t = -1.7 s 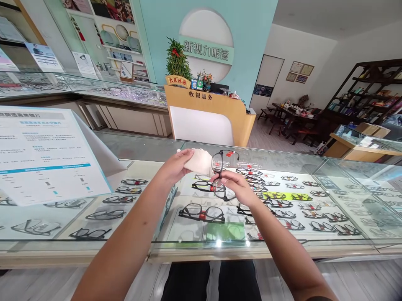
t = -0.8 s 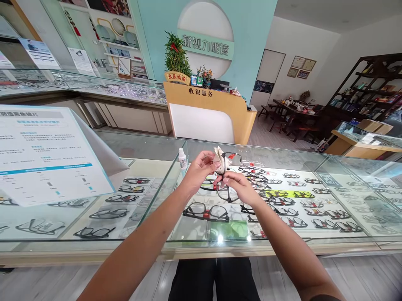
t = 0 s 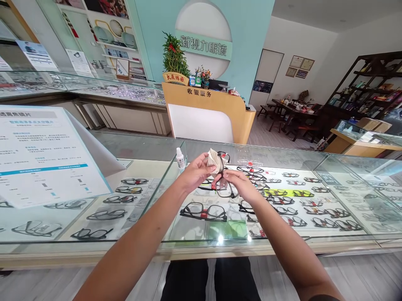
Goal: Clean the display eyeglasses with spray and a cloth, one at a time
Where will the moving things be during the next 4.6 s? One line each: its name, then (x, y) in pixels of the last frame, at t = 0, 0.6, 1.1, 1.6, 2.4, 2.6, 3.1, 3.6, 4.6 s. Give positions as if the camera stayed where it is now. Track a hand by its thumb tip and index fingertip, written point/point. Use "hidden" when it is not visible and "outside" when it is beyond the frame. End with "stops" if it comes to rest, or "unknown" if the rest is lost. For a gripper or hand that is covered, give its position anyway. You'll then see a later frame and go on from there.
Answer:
dark-framed eyeglasses with red tag: (222, 174) (222, 173) (224, 172) (222, 174) (223, 175) (222, 174) (226, 170) (235, 162) (227, 165)
beige cleaning cloth: (215, 161) (214, 161) (216, 161) (209, 159) (210, 160) (212, 162) (210, 159) (220, 168) (218, 168)
left hand: (218, 167)/(216, 159) (219, 167)/(216, 170) (225, 172)/(219, 169) (215, 158)/(216, 166) (215, 164)/(215, 168) (223, 172)/(216, 168) (211, 154)/(216, 159) (224, 164)/(222, 172) (226, 170)/(225, 169)
right hand: (221, 174)/(218, 185) (221, 174)/(216, 184) (223, 175)/(216, 187) (221, 175)/(213, 187) (223, 176)/(215, 189) (221, 177)/(213, 188) (228, 170)/(217, 180) (236, 162)/(225, 164) (226, 170)/(219, 178)

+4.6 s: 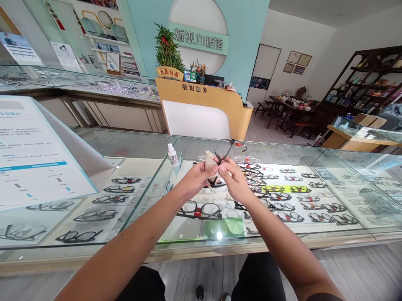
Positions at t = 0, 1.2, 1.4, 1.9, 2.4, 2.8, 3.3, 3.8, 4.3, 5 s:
dark-framed eyeglasses with red tag: (220, 161) (221, 163) (223, 162) (224, 160) (224, 161) (221, 162) (222, 162) (238, 152) (241, 150) (220, 167)
beige cleaning cloth: (211, 165) (208, 164) (213, 167) (215, 168) (213, 166) (208, 162) (210, 164) (187, 151) (175, 164) (156, 184)
left hand: (220, 166)/(219, 166) (216, 160)/(220, 165) (217, 161)/(223, 163) (226, 176)/(222, 169) (218, 164)/(224, 165) (216, 160)/(219, 164) (216, 162)/(221, 163) (189, 145)/(192, 148) (182, 176)/(172, 175) (219, 171)/(214, 144)
right hand: (219, 166)/(213, 175) (217, 166)/(214, 178) (223, 161)/(216, 171) (223, 161)/(222, 173) (224, 163)/(218, 171) (219, 166)/(217, 176) (220, 165)/(217, 173) (240, 152)/(232, 160) (245, 151)/(240, 162) (224, 167)/(223, 177)

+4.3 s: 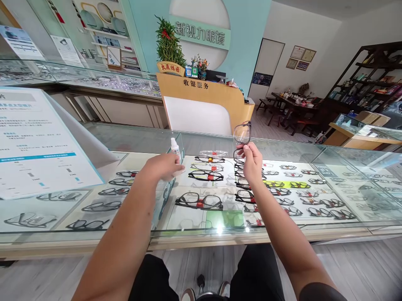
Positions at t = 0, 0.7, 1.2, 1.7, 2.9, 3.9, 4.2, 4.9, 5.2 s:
dark-framed eyeglasses with red tag: (242, 144) (222, 160) (226, 163) (222, 117) (239, 88) (243, 91) (249, 91) stops
beige cleaning cloth: (178, 155) (159, 171) stops
left hand: (184, 170)/(174, 168) (221, 164)/(216, 137) (221, 167)/(214, 144) (215, 128)/(187, 95) (225, 99)/(204, 64) (232, 103)/(214, 68) (238, 104)/(220, 69) stops
right hand: (245, 146)/(241, 156) (226, 160)/(224, 170) (229, 160)/(226, 170) (273, 107)/(266, 115) (260, 102)/(271, 82) (258, 105)/(272, 86) (264, 106)/(276, 86) (263, 107)/(273, 94) (262, 106)/(273, 95)

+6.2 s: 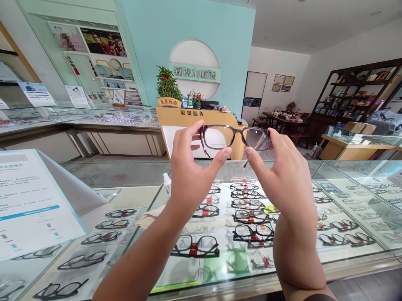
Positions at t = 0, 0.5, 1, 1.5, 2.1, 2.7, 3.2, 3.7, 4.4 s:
dark-framed eyeglasses with red tag: (236, 138) (236, 138) (232, 136) (230, 134) (232, 130) (236, 134) (235, 132) (232, 134) (224, 136)
left hand: (226, 149)/(207, 122) (226, 150)/(207, 123) (221, 147)/(202, 120) (217, 144)/(200, 118) (224, 145)/(188, 107) (228, 153)/(189, 116) (230, 147)/(194, 110) (226, 148)/(195, 116) (221, 145)/(189, 117)
right hand: (248, 148)/(261, 131) (248, 149)/(256, 138) (244, 148)/(257, 129) (245, 149)/(256, 125) (276, 127)/(266, 113) (274, 126)/(265, 115) (278, 132)/(272, 113) (271, 128)/(268, 127) (263, 133)/(261, 131)

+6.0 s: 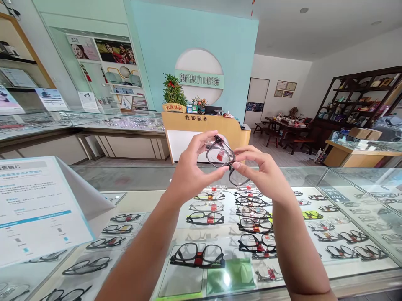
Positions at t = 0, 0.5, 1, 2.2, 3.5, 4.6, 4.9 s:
dark-framed eyeglasses with red tag: (229, 161) (231, 151) (227, 149) (204, 235) stops
black eyeglasses with red and yellow tag: (205, 218) (205, 218) (205, 218) (205, 218) (209, 223) (204, 198) (207, 198)
left hand: (227, 167)/(219, 134) (221, 157)/(217, 151) (227, 157)/(227, 158) (205, 230)/(206, 237) (208, 216)/(209, 215) (208, 191)/(205, 190) (212, 193)/(209, 188)
right hand: (232, 164)/(231, 167) (232, 158)/(231, 161) (226, 169)/(221, 165) (227, 181)/(261, 200) (217, 188)/(253, 206) (211, 196)/(212, 197) (210, 195)/(213, 196)

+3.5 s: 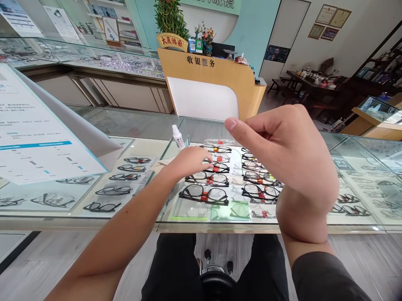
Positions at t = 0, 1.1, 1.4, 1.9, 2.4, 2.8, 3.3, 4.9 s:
black eyeglasses with red and yellow tag: (214, 168) (209, 137) (213, 137) (212, 133) (216, 139) (219, 140) (201, 128) (233, 131)
left hand: (212, 165)/(213, 165) (213, 137)/(209, 138) (217, 141)/(214, 137) (212, 135)/(209, 134) (218, 143)/(214, 139) (219, 145)/(215, 140) (205, 130)/(200, 129) (188, 138)/(174, 127)
right hand: (227, 123)/(281, 148) (216, 143)/(217, 146) (215, 142)/(218, 146) (232, 133)/(231, 136) (223, 139)/(229, 136) (230, 142)/(235, 126) (229, 142)/(231, 136) (226, 136)/(222, 131)

